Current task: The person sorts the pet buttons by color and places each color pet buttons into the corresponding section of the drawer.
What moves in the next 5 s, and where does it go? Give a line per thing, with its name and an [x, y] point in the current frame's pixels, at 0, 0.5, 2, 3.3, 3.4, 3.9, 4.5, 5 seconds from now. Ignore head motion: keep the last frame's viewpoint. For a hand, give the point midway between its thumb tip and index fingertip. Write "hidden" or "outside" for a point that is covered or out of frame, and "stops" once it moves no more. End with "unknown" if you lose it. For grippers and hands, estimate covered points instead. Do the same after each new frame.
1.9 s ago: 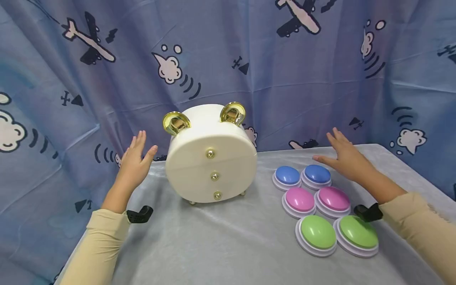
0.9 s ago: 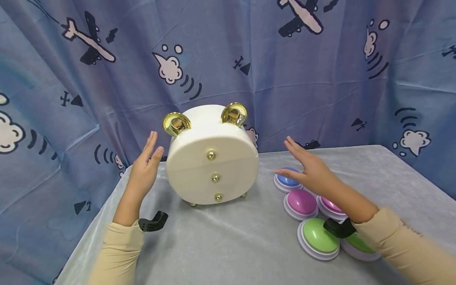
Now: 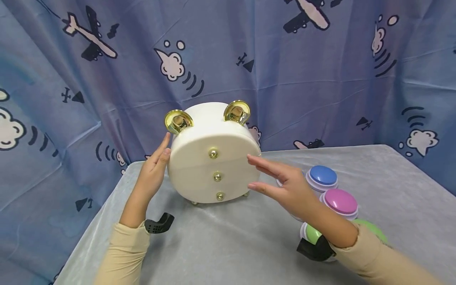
white top drawer with gold knob: [213, 150] [213, 150] [213, 150] [215, 165] [217, 168] [217, 176] stops
right hand: [257, 173] [236, 175] [222, 153] [220, 179] [220, 183] [220, 197] [221, 199] [224, 212]

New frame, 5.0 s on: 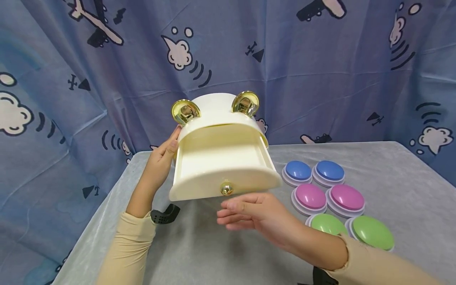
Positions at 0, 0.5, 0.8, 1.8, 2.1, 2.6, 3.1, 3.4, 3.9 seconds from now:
blue pet button: [297, 173] [297, 173] [297, 173] [297, 173] [297, 173] [297, 173] [296, 172] [295, 165] [294, 143]
right hand: [231, 205] [300, 155] [310, 137] [302, 156] [302, 161] [303, 167] [302, 170] [301, 163] [302, 141]

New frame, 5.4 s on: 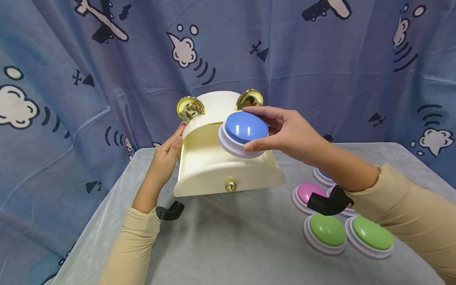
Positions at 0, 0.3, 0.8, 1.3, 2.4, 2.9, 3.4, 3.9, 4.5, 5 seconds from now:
blue pet button: [244, 133] [229, 136] [214, 146] [209, 152] [205, 157] stops
right hand: [250, 128] [237, 133] [220, 142] [217, 149] [214, 155] [213, 155] [215, 153] [236, 139] [295, 121] [326, 128]

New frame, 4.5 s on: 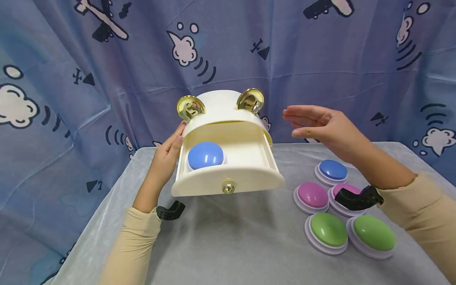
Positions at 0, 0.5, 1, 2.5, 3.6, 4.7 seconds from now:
blue pet button: [332, 172] [332, 172] [332, 172] [330, 170] [315, 144] [282, 136]
right hand: [296, 121] [328, 128] [343, 147] [339, 169] [325, 140] [293, 131]

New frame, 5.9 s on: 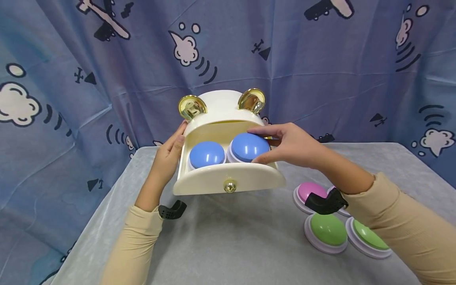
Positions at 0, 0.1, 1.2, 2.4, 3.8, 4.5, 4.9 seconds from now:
white top drawer with gold knob: [229, 169] [229, 169] [229, 169] [229, 169] [229, 169] [231, 160] [231, 157]
right hand: [258, 147] [258, 149] [263, 141] [263, 190] [232, 191] [235, 178] [235, 174]

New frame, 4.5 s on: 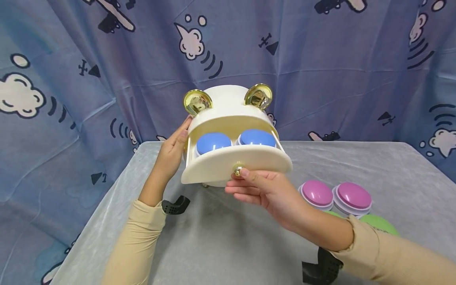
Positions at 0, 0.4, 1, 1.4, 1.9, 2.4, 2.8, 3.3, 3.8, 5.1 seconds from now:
white top drawer with gold knob: [237, 158] [236, 155] [234, 147] [233, 142] [232, 138] [231, 135] stops
right hand: [241, 176] [240, 172] [239, 161] [238, 155] [237, 148] [237, 144] [236, 142] [236, 142] [241, 169] [238, 163]

